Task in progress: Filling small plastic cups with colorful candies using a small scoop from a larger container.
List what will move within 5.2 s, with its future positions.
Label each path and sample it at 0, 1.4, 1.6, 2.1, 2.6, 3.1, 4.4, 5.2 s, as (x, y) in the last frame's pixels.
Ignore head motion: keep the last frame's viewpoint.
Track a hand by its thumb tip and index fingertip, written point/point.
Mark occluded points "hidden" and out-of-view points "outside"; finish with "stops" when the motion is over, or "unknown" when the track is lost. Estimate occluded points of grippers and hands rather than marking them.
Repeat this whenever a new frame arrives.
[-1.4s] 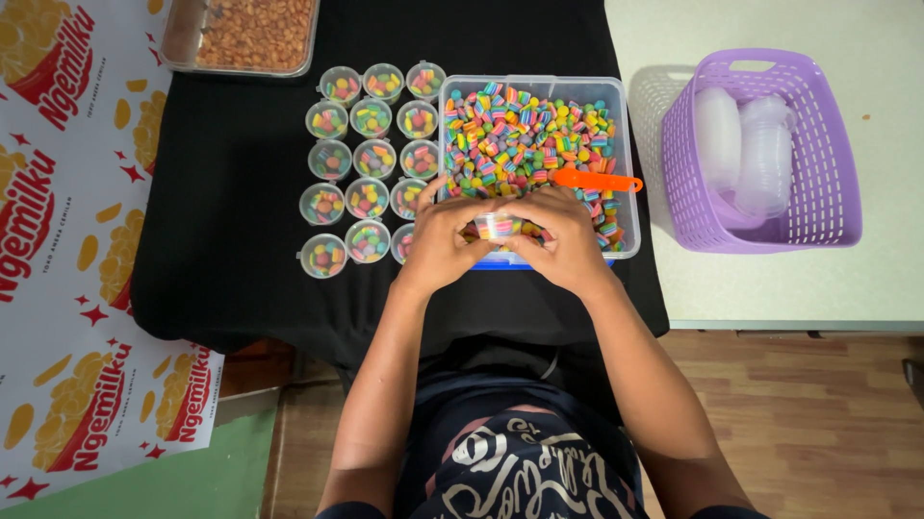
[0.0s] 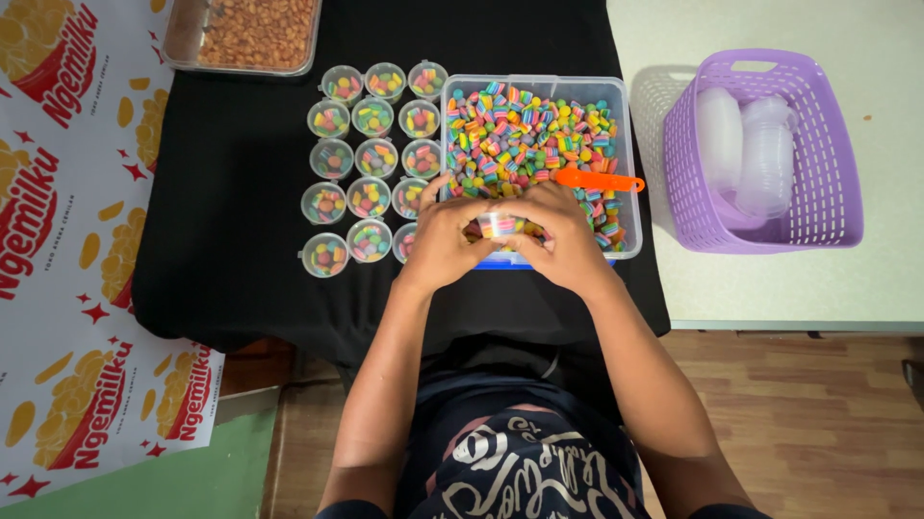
left hand: (501, 235)/(506, 203) (498, 235)/(484, 208) (497, 235)/(487, 206) (506, 236)/(489, 210) (504, 234)/(510, 187) (498, 230)/(509, 201) (496, 235)/(501, 208) (499, 228)/(496, 193)
right hand: (498, 236)/(494, 209) (498, 235)/(507, 193) (505, 231)/(510, 202) (506, 228)/(510, 204) (510, 222)/(513, 206) (507, 224)/(512, 207) (505, 231)/(508, 209) (497, 235)/(504, 188)

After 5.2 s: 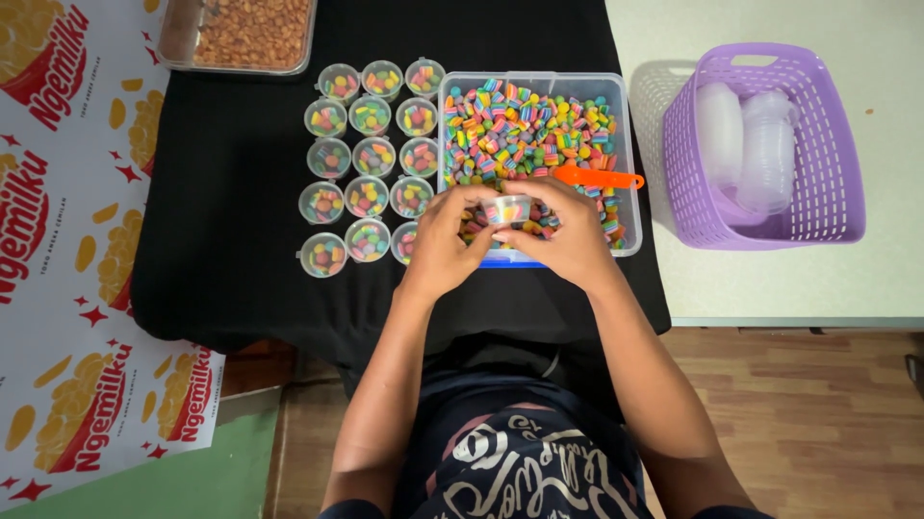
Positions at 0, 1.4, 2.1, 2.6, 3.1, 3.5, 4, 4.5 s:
left hand: (497, 227)/(494, 192) (503, 222)/(498, 197) (502, 226)/(499, 200) (504, 226)/(501, 201) (518, 237)/(500, 184) (513, 228)/(491, 169) stops
right hand: (495, 234)/(502, 187) (516, 220)/(507, 190) (513, 224)/(510, 199) (513, 226)/(507, 204) (515, 219)/(521, 207) (509, 226)/(513, 173) (505, 228)/(508, 175) (494, 229)/(489, 207)

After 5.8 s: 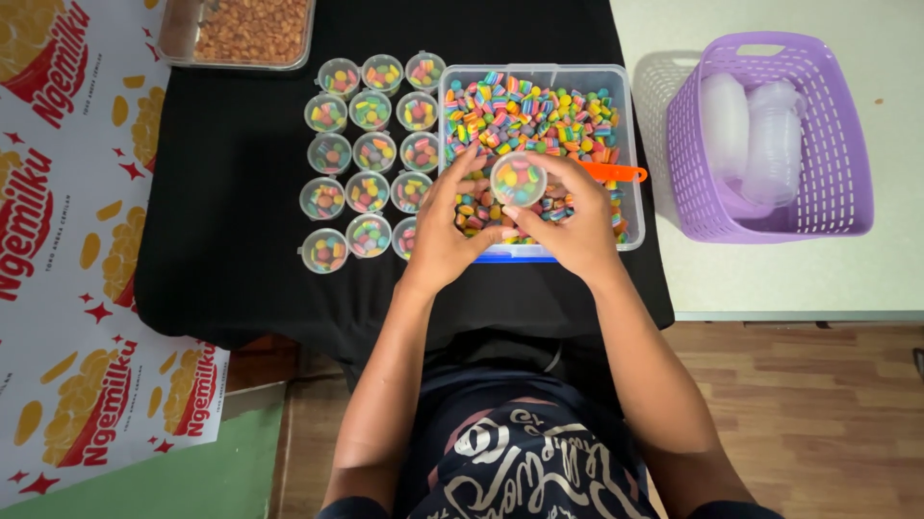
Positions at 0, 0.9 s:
small clear lidded cup of colorful candies: (518, 180) (498, 200)
right hand: (504, 209)/(524, 156) (500, 228)/(503, 170)

